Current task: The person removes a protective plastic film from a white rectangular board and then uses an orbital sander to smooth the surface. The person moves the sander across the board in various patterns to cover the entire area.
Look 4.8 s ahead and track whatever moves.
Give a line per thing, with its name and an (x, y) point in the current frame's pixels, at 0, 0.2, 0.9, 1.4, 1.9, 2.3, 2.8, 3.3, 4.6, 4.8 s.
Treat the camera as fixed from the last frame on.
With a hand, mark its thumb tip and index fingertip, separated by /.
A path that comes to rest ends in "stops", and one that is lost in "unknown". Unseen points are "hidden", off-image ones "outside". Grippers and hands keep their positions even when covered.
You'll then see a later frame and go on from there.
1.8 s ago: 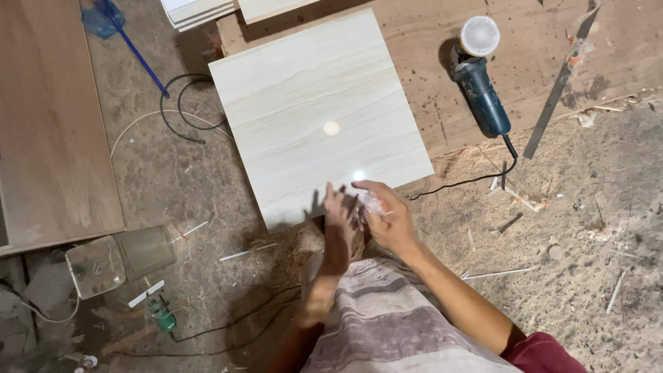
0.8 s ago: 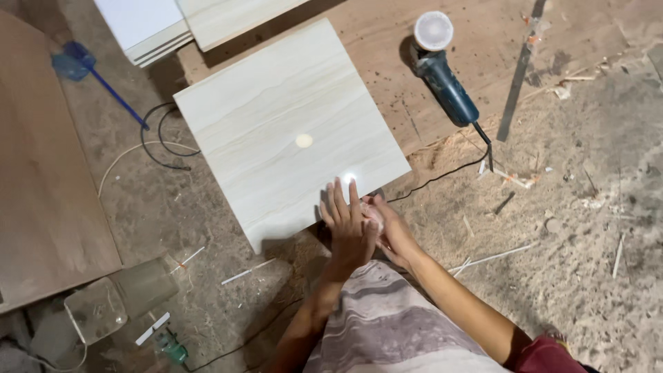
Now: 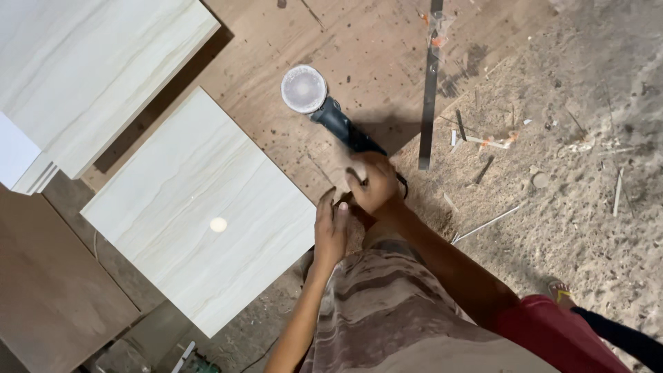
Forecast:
blue orbital sander with yellow pad: (331, 117) (332, 119) (296, 191) (182, 274) (122, 265) (134, 211) (211, 195) (199, 265) (190, 277) (196, 238)
left hand: (345, 203)/(332, 186) (342, 186)/(341, 179) (307, 227)/(316, 232) (192, 324)/(203, 301) (180, 291)/(178, 291) (180, 288)/(168, 291) (174, 287)/(174, 290) (159, 299)/(176, 293) stops
right hand: (345, 173)/(352, 155) (335, 140)/(344, 102) (301, 181)/(296, 191) (159, 247)/(171, 256) (106, 281)/(93, 250) (111, 219)/(100, 186) (189, 188)/(191, 159) (188, 276)/(188, 242) (178, 294)/(181, 259) (179, 251)/(180, 217)

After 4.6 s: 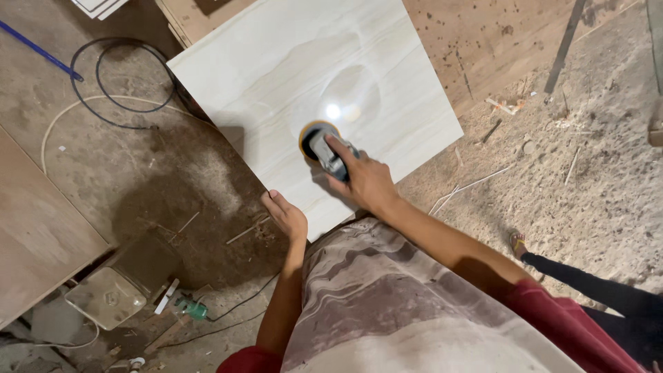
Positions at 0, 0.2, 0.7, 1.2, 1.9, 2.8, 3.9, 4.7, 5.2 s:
blue orbital sander with yellow pad: (336, 164) (356, 117) (449, 140) (409, 188) (445, 192) (375, 229) (253, 152) (282, 101) (276, 169)
white marble-patterned board: (316, 98) (316, 98) (316, 98) (316, 98) (316, 98) (316, 98) (316, 98) (328, 101) (323, 146)
left hand: (272, 192)/(273, 190) (271, 191)/(269, 190) (294, 182)/(259, 190) (284, 182)/(257, 188) (286, 182)/(261, 189) (271, 189)/(271, 190) (296, 204)/(277, 221) (270, 194)/(279, 197) (265, 231)/(268, 235)
right hand: (326, 180)/(332, 141) (340, 127)/(352, 84) (436, 132)/(464, 105) (397, 199)/(407, 162) (429, 198)/(447, 165) (360, 241)/(369, 208) (242, 160)/(229, 121) (264, 100)/(269, 54) (267, 182)/(265, 140)

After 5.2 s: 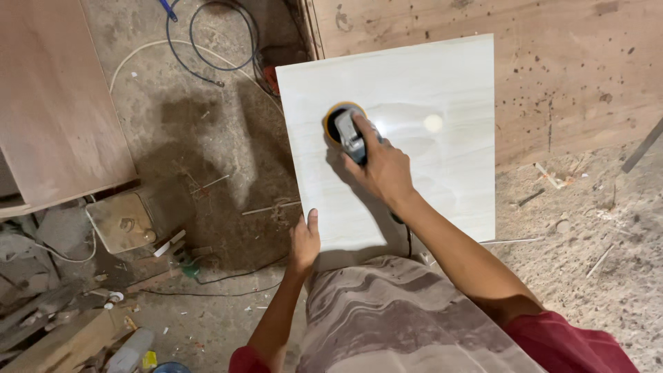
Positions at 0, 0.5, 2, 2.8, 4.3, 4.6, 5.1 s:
blue orbital sander with yellow pad: (357, 148) (453, 109) (452, 163) (482, 212) (502, 243) (507, 238) (448, 205)
white marble-patterned board: (394, 147) (394, 152) (422, 137) (426, 142) (538, 163) (503, 156) (426, 134)
left hand: (314, 206)/(310, 213) (297, 114)/(301, 132) (319, 117)/(311, 130) (317, 129)/(310, 144) (411, 199)/(365, 221) (378, 195)/(348, 225) (332, 191)/(326, 192)
right hand: (345, 157)/(358, 119) (431, 105)/(464, 65) (440, 166)/(462, 135) (469, 216)/(497, 192) (486, 242)/(516, 226) (489, 242)/(522, 219) (435, 215)/(455, 180)

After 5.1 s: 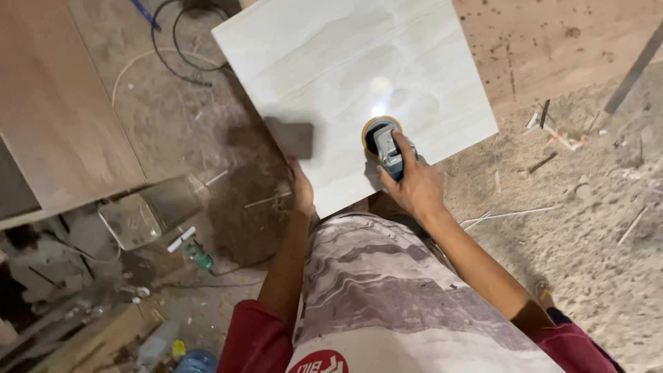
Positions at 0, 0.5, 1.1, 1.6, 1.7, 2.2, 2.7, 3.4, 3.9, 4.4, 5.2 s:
blue orbital sander with yellow pad: (392, 160) (319, 147) (329, 189) (361, 212) (346, 223) (420, 186) (333, 228) (386, 141) (431, 87) (284, 98) (283, 104)
white marble-patterned board: (354, 88) (309, 110) (309, 110) (309, 110) (309, 110) (309, 110) (309, 110) (309, 110) (317, 78) (337, 64) (350, 65)
left hand: (287, 163)/(289, 166) (251, 165)/(303, 157) (264, 156)/(311, 156) (265, 159)/(311, 158) (264, 159)/(311, 158) (265, 159)/(311, 158) (260, 157)/(305, 162) (263, 147)/(293, 161) (305, 157)/(301, 161) (307, 155)/(302, 160) (309, 157)/(282, 154)
right hand: (379, 172)/(396, 133) (310, 165)/(311, 126) (322, 200)/(331, 162) (350, 218)/(374, 189) (337, 229)/(358, 199) (402, 178)/(437, 156) (323, 241)/(333, 207) (375, 139)/(405, 106) (407, 78)/(438, 42) (270, 110)/(277, 72) (272, 118)/(278, 79)

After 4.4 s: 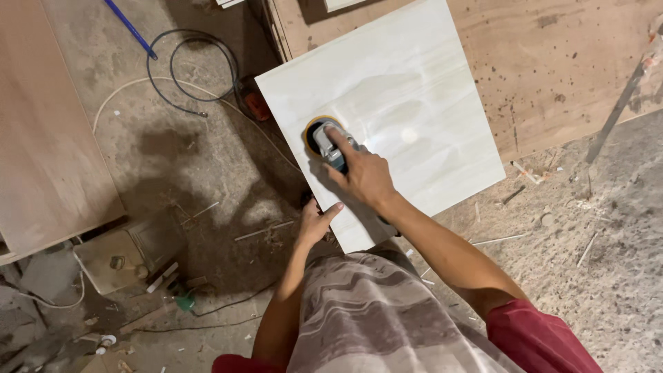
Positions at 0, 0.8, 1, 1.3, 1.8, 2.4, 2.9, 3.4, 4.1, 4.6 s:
blue orbital sander with yellow pad: (336, 153) (338, 160) (413, 135) (483, 170) (566, 156) outside outside (501, 233) (394, 180) (416, 89)
white marble-patterned board: (381, 122) (388, 118) (391, 123) (453, 39) stops
white marble-patterned board: (344, 4) (344, 4) (344, 4) (344, 4) outside outside (360, 133) (363, 151) (364, 141) (363, 137)
left hand: (340, 201)/(328, 203) (347, 205)/(312, 198) (343, 202)/(309, 185) (326, 182)/(294, 161) outside (371, 41)/(367, 49) (292, 209)/(290, 201) (283, 155)/(283, 151) (304, 175)/(266, 169) (306, 174)/(267, 168)
right hand: (323, 164)/(330, 129) (329, 173)/(333, 137) (394, 147)/(408, 112) (467, 156)/(497, 124) (564, 134)/(602, 103) outside outside (489, 220)/(524, 177) (383, 192)/(388, 151) (395, 86)/(410, 41)

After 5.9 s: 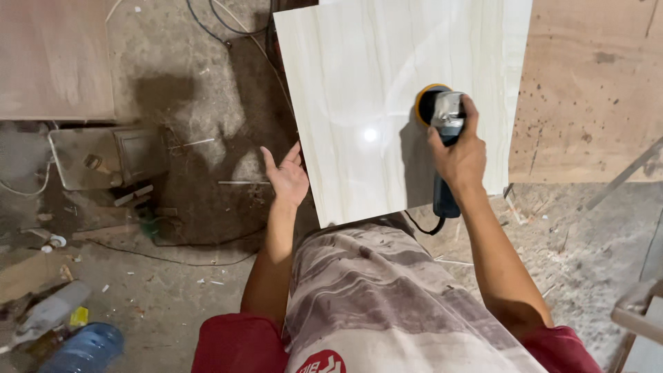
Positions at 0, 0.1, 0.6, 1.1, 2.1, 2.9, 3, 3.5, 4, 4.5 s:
blue orbital sander with yellow pad: (446, 137) (460, 156) (426, 217) (524, 190) (490, 8) (446, 43) (484, 78) (431, 168) (442, 217) (348, 234)
white marble-patterned board: (396, 109) (396, 109) (396, 109) (394, 105) (390, 88) (403, 80) (400, 78) (408, 92) (401, 135) (402, 148)
left hand: (260, 148)/(303, 138) (267, 143)/(306, 136) (321, 148)/(314, 144) (311, 135)/(302, 134) (323, 137)/(300, 142) (323, 133)/(295, 140) (325, 130)/(297, 137) (319, 132)/(292, 139) (303, 138)/(285, 137) (275, 137)/(308, 144)
right hand: (427, 133)/(459, 99) (444, 146)/(481, 118) (410, 227)/(433, 195) (510, 188)/(549, 167) (474, 1)/outside (425, 54)/(455, 5) (460, 81)/(496, 43) (416, 180)/(441, 147) (429, 222)/(461, 196) (337, 252)/(344, 212)

